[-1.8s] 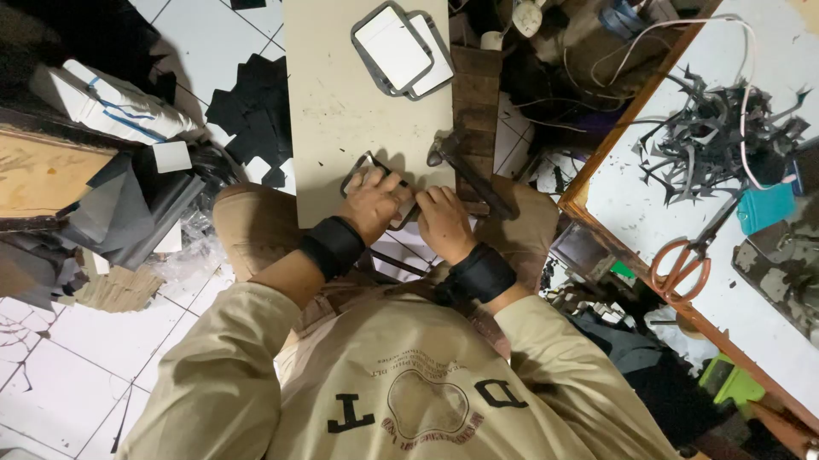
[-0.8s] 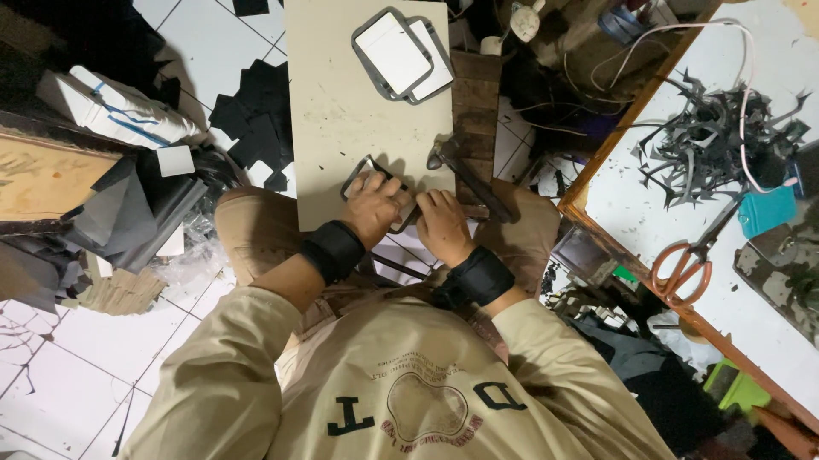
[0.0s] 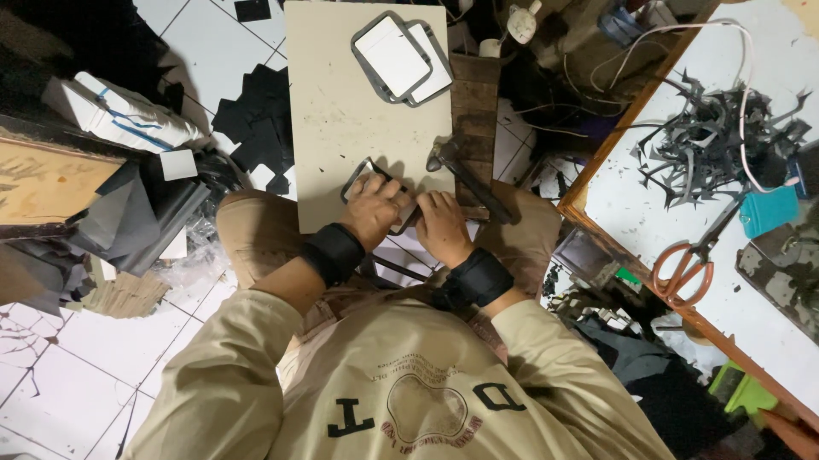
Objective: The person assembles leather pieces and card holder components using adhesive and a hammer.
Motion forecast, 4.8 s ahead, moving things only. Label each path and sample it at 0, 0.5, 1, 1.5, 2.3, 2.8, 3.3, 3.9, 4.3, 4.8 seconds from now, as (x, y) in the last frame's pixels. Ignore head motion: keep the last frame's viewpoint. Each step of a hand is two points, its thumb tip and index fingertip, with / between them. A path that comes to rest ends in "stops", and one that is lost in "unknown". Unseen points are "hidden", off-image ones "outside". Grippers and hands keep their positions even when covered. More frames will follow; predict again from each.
black leather piece with white card backing: (381, 197) (382, 196) (382, 196) (381, 196) (383, 198) (384, 195) (386, 199) (390, 200) (388, 217) (385, 215)
left hand: (394, 222)/(410, 199) (394, 222)/(408, 200) (395, 221)/(409, 198) (393, 221)/(407, 197) (395, 222)/(408, 198) (398, 216)/(413, 187) (399, 218)/(413, 192) (395, 213)/(405, 183) (402, 200)/(394, 192) (400, 214)/(395, 188)
right hand: (422, 218)/(420, 204) (423, 217)/(421, 204) (423, 217)/(420, 203) (422, 216)/(421, 205) (422, 217)/(421, 203) (422, 209)/(420, 199) (424, 213)/(421, 203) (423, 214)/(419, 196) (415, 206)/(416, 198) (406, 188)/(408, 183)

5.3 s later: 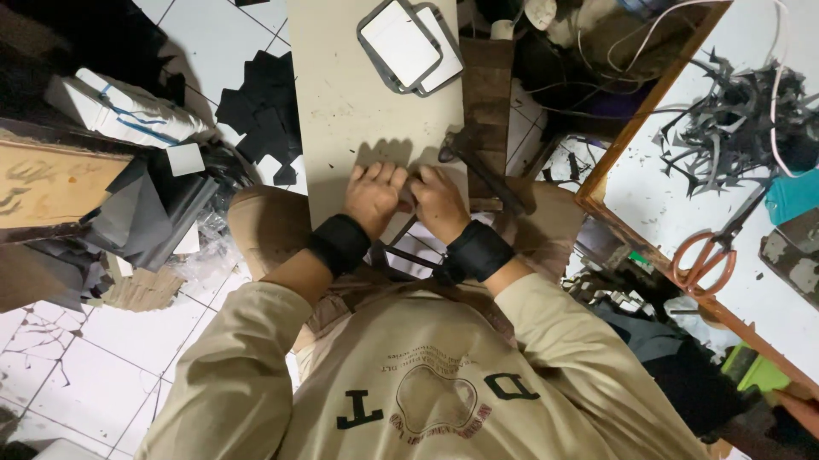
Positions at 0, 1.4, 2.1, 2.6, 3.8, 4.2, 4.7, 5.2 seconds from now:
black leather piece with white card backing: (388, 207) (385, 198) (382, 202) (377, 216) (410, 201) (411, 200) (406, 197) (405, 197)
left hand: (408, 205)/(401, 181) (398, 203)/(405, 189) (392, 190)/(403, 163) (396, 196)/(388, 185) (403, 203)/(402, 182) (409, 211)/(403, 182) (408, 207)/(400, 175) (406, 204)/(401, 163)
right hand: (416, 195)/(413, 190) (425, 196)/(417, 191) (418, 200)/(415, 188) (411, 205)/(414, 182) (411, 173)/(411, 168) (412, 172)/(411, 167) (415, 177)/(407, 173) (422, 190)/(411, 177)

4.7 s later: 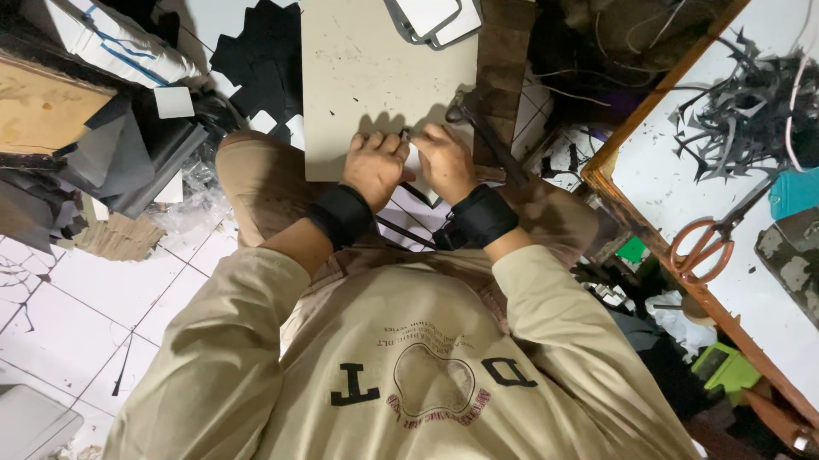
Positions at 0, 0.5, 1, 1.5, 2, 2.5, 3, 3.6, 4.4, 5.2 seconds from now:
black leather piece with white card backing: (409, 167) (408, 167) (408, 169) (406, 168) (407, 169) (411, 168) (412, 164) (406, 162) (406, 160) (391, 73)
dark hammer: (488, 138) (488, 138) (488, 138) (488, 138) (488, 138) (480, 137) (478, 172) (441, 157) (431, 143) (467, 131)
left hand: (410, 179)/(405, 145) (409, 175)/(407, 132) (404, 175)/(405, 138) (399, 179)/(407, 140) (403, 177)/(406, 139) (400, 173)/(406, 141) (402, 173)/(403, 152) (397, 181)/(399, 159) (405, 197)/(398, 150) (374, 89)/(371, 91)
right hand: (421, 148)/(413, 142) (427, 162)/(417, 147) (435, 162)/(423, 151) (440, 174)/(431, 162) (445, 182)/(438, 170) (459, 139)/(475, 104) (466, 168)/(473, 151) (433, 151)/(435, 135) (423, 138)/(425, 118) (459, 135)/(467, 112)

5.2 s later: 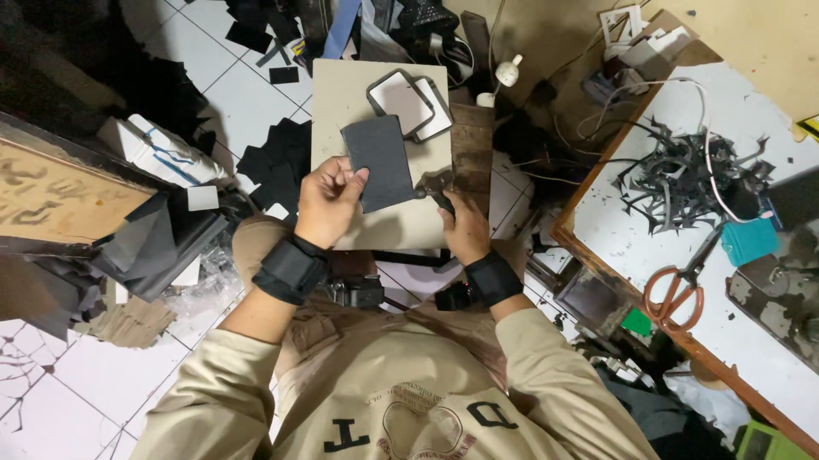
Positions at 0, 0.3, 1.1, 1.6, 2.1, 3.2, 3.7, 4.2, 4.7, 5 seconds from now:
black leather piece with white card backing: (377, 162) (380, 162) (391, 175) (406, 220) (390, 228) stops
left hand: (364, 175)/(362, 176) (362, 174)/(361, 169) (373, 186)/(373, 182) (409, 240)/(405, 202) (383, 214)/(381, 206) (354, 208)/(322, 170) (376, 220)/(361, 183) (387, 236)/(379, 192) stops
right hand: (441, 209)/(446, 190) (437, 211)/(443, 191) (441, 202)/(446, 186) (417, 207)/(414, 209) (402, 202)/(401, 202) (410, 209)/(411, 208) stops

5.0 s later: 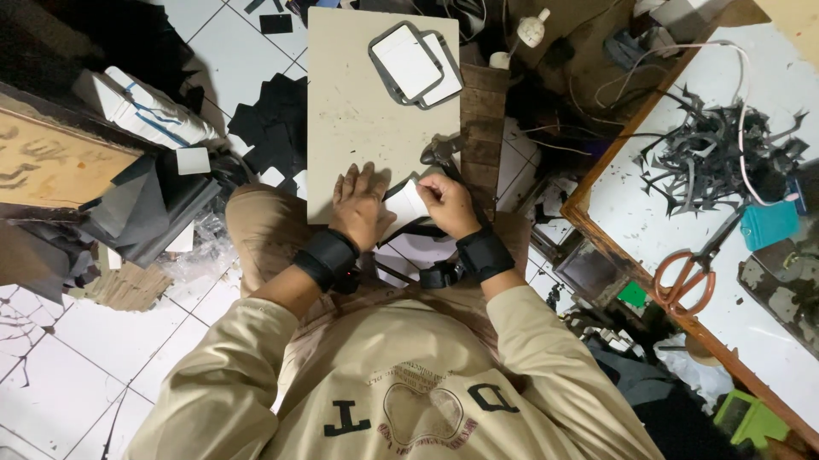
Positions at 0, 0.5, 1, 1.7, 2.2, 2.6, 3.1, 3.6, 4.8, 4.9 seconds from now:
left hand: (391, 218)/(384, 172) (394, 218)/(394, 182) (396, 221)/(405, 199) (407, 229)/(409, 192) (404, 229)/(413, 184) (405, 226)/(413, 184) (404, 227)/(414, 186) (403, 227)/(412, 188) (408, 222)/(408, 195) (409, 220)/(408, 196)
right hand: (417, 188)/(420, 185) (413, 182)/(417, 179) (413, 183)/(415, 185) (427, 207)/(421, 203) (432, 207)/(423, 201) (436, 213)/(425, 203) (436, 213)/(426, 203) stops

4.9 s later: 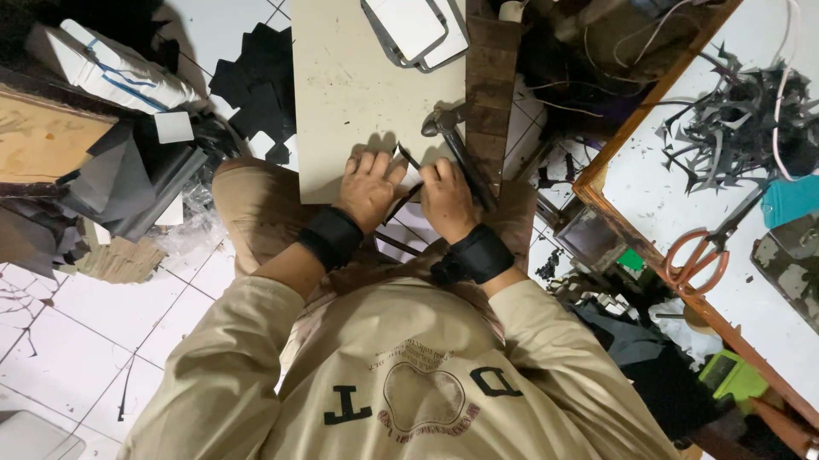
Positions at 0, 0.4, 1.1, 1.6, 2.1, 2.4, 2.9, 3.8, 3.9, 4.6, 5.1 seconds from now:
black leather piece with white card backing: (390, 185) (390, 185) (390, 184) (389, 187) (392, 188) (391, 197) (388, 193) (377, 186) stops
left hand: (405, 194)/(403, 168) (402, 194)/(403, 168) (404, 194)/(402, 170) (406, 193)/(402, 170) (404, 196)/(401, 172) (402, 205)/(402, 175) (387, 220)/(403, 181) (397, 212)/(400, 187) (394, 207)/(398, 187) (387, 201)/(399, 177) (388, 196)/(396, 187)
right hand: (427, 185)/(425, 178) (427, 185)/(426, 177) (426, 186)/(422, 177) (429, 186)/(422, 180) (426, 189)/(421, 182) (425, 197)/(419, 187) (420, 205)/(417, 203) (415, 207)/(409, 203) (410, 212)/(407, 203) (406, 205)/(409, 204) (403, 209)/(405, 203)

